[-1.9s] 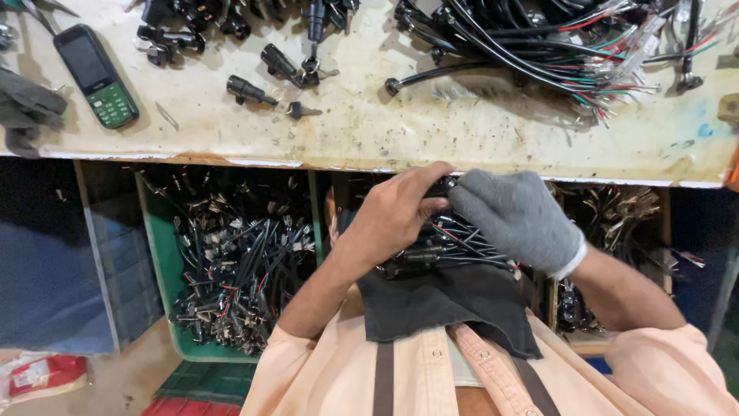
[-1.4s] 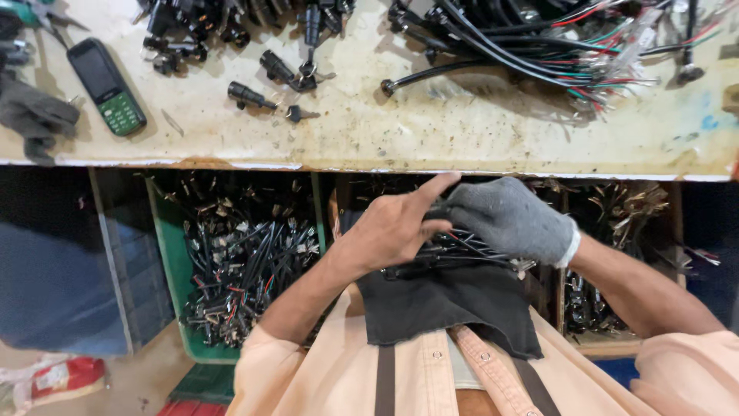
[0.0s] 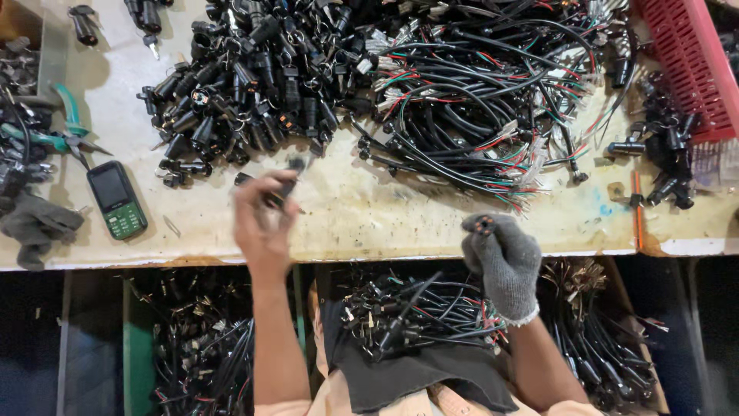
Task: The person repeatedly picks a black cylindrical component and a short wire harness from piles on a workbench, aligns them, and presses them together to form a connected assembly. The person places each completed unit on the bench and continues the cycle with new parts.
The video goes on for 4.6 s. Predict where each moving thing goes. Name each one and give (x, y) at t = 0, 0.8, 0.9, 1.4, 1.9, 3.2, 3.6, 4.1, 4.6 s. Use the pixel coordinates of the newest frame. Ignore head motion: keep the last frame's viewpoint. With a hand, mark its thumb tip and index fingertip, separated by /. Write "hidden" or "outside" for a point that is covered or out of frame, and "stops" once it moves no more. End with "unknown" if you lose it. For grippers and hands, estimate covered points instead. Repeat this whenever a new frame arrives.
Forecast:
black key lock cylinder: (281, 188) (406, 265) (409, 270) (406, 265) (357, 209) (389, 261) (393, 262) (414, 281) (376, 231)
short black wire harness: (485, 229) (522, 287) (522, 283) (469, 289) (430, 200) (437, 218) (435, 219) (435, 220) (424, 214)
left hand: (298, 200)/(277, 188) (411, 274)/(415, 245) (415, 280)/(419, 254) (412, 278)/(413, 240) (337, 245)/(332, 218) (404, 271)/(397, 242) (406, 274)/(397, 249) (433, 298)/(425, 254) (378, 255)/(373, 218)
right hand: (479, 229)/(468, 227) (429, 280)/(434, 272) (425, 282)/(432, 274) (414, 272)/(413, 267) (493, 214)/(504, 204) (420, 271)/(418, 262) (416, 264)/(420, 262) (446, 279)/(430, 269) (426, 227)/(416, 205)

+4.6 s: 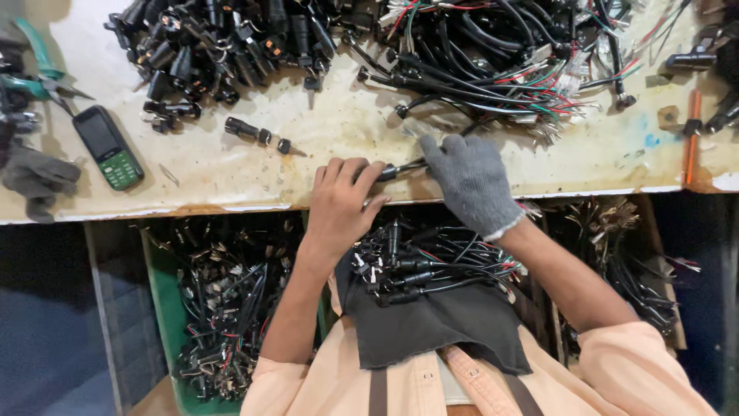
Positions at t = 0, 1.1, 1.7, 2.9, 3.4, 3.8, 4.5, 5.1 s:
black key lock cylinder: (245, 129) (245, 129) (285, 169) (427, 228) hidden hidden hidden hidden
short black wire harness: hidden hidden (504, 159) (486, 226) hidden hidden hidden hidden
short black wire harness: hidden hidden (481, 143) (481, 143) (481, 151) (479, 168) (478, 173) (497, 183)
left hand: (387, 198)/(380, 158) (335, 194)/(312, 166) (292, 172)/(280, 148) (440, 247)/(436, 205) (423, 279)/(409, 269) unknown
right hand: (439, 167)/(427, 143) (417, 76)/(410, 68) (427, 163)/(424, 146) (450, 230)/(442, 225) (408, 158)/(408, 145) (404, 165)/(414, 154) (418, 144)/(417, 127) (434, 155)/(431, 135)

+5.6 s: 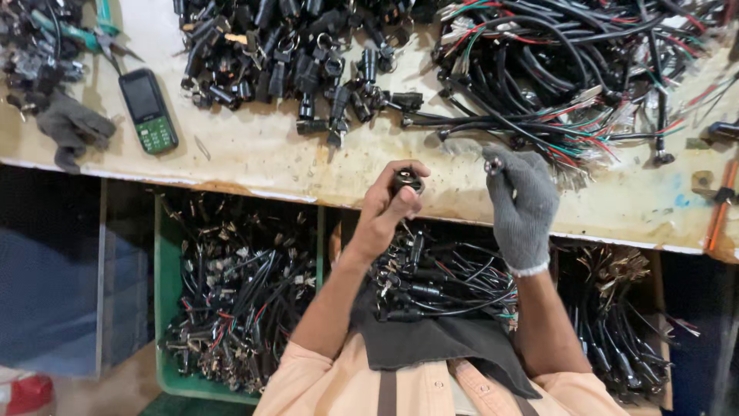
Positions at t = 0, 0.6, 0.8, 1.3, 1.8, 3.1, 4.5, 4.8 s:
short black wire harness: (508, 191) (515, 240) (501, 256) hidden hidden hidden hidden hidden
black key lock cylinder: (406, 183) (441, 234) (443, 250) hidden hidden hidden hidden hidden
black key lock cylinder: (404, 102) (404, 102) (404, 102) (404, 102) (409, 84) (439, 264) hidden hidden
short black wire harness: (508, 129) (508, 129) (508, 129) (520, 131) hidden (495, 275) hidden hidden
black key lock cylinder: hidden hidden hidden hidden hidden hidden (421, 200) (428, 217)
short black wire harness: hidden hidden hidden hidden hidden hidden (481, 216) (560, 234)
left hand: (421, 199)/(423, 179) (449, 246)/(457, 211) (454, 268)/(460, 224) (438, 293)/(431, 281) (416, 89)/(410, 62) (443, 285)/(452, 246) (434, 211)/(439, 181) (441, 230)/(446, 200)
right hand: (488, 174)/(486, 162) (459, 245)/(467, 244) (467, 261)/(471, 263) (458, 142)/(446, 133) (700, 188)/(694, 167) (457, 274)/(456, 263) (471, 218)/(471, 213) (457, 234)/(465, 229)

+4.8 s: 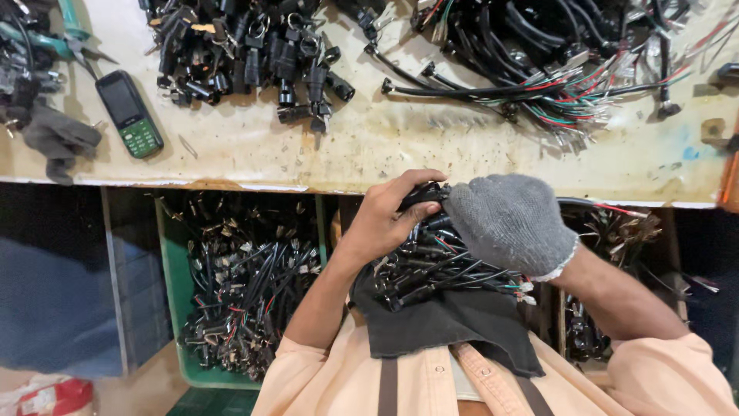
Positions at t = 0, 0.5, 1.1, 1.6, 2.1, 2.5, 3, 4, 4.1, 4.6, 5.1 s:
black key lock cylinder: (423, 195) (436, 211) (444, 223) hidden hidden hidden hidden hidden hidden hidden hidden
short black wire harness: (560, 201) (512, 220) (503, 236) hidden hidden hidden hidden hidden hidden hidden hidden
black key lock cylinder: (339, 87) (339, 87) (339, 87) (339, 87) (339, 87) (379, 140) (438, 211) hidden hidden hidden hidden
short black wire harness: (468, 92) (468, 92) (468, 92) (468, 92) (564, 159) (488, 189) (558, 220) hidden hidden hidden hidden
black key lock cylinder: (293, 113) (293, 113) (293, 113) (293, 113) (293, 113) (293, 113) (293, 113) (293, 113) (293, 113) (357, 145) (433, 196)
short black wire harness: hidden (431, 92) (431, 92) (431, 92) (431, 92) (431, 92) (431, 92) (423, 81) (489, 92) (518, 130) (551, 224)
left hand: (437, 208)/(439, 177) (449, 225)/(448, 189) (452, 242)/(457, 201) (442, 308)/(431, 291) (338, 110)/(364, 82) (380, 144)/(391, 119) (448, 226)/(449, 193) (412, 234)/(413, 223) (372, 166)/(366, 150) (367, 150)/(361, 123) (445, 209)/(444, 176)
right hand: (453, 210)/(462, 205) (460, 219)/(465, 210) (471, 232)/(465, 220) (424, 153)/(434, 147) (501, 143)/(503, 132) (469, 192)/(466, 165) (465, 230)/(469, 222) (391, 48)/(378, 13) (451, 58)/(450, 18) (512, 138)/(514, 117) (467, 209)/(465, 200)

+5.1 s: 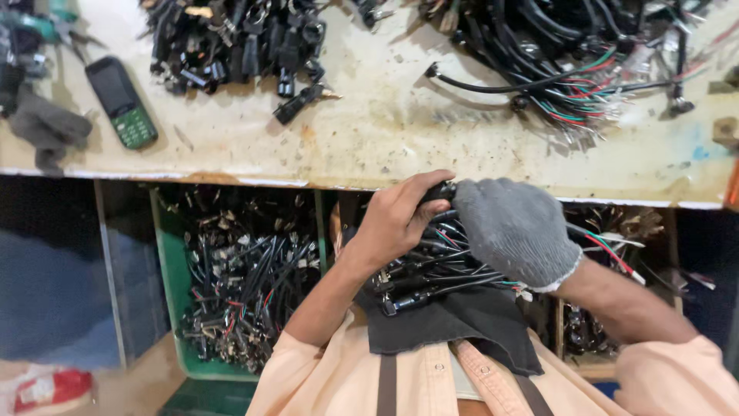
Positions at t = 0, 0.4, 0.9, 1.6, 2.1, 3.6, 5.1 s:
black key lock cylinder: (436, 193) (445, 237) hidden hidden hidden hidden hidden
short black wire harness: (560, 226) (502, 245) hidden hidden hidden hidden hidden
black key lock cylinder: hidden hidden hidden (324, 111) (430, 197) hidden hidden
short black wire harness: (508, 89) (508, 89) (507, 86) (524, 189) (552, 204) hidden hidden
bunch of black wire harnesses: hidden hidden hidden hidden hidden outside (468, 120)
left hand: (449, 206)/(448, 172) (456, 253)/(456, 219) (424, 263)/(421, 245) (348, 124)/(330, 98) (439, 208)/(440, 176) (393, 220)/(390, 195) (408, 208)/(409, 176)
right hand: (470, 206)/(469, 197) (469, 244)/(465, 236) (417, 95)/(424, 78) (479, 158)/(481, 146) (466, 199)/(478, 202) (554, 0)/outside (535, 166)/(535, 166)

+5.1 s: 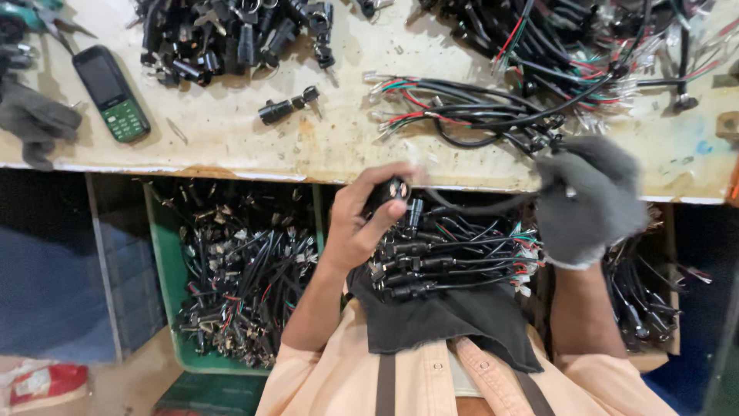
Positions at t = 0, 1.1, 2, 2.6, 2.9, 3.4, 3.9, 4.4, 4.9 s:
black key lock cylinder: (389, 194) (437, 193) (443, 202) (440, 303) (455, 292) (434, 218) (441, 228) (437, 257) (406, 290)
short black wire harness: (491, 208) (472, 195) (506, 273) (490, 275) (478, 256) (498, 202) (501, 233) (496, 262) (472, 283)
left hand: (408, 203)/(409, 171) (445, 200)/(442, 170) (451, 210)/(449, 177) (441, 315)/(454, 295) (461, 314)/(475, 284) (444, 232)/(443, 201) (443, 240)/(448, 210) (434, 273)/(444, 247) (347, 179)/(335, 154)
right hand: (537, 161)/(537, 161) (457, 200)/(468, 176) (466, 199)/(465, 195) (499, 256)/(492, 253) (470, 222)/(469, 216) (502, 223)/(530, 204) (468, 245)/(462, 229) (458, 273)/(461, 264) (613, 97)/(617, 96)

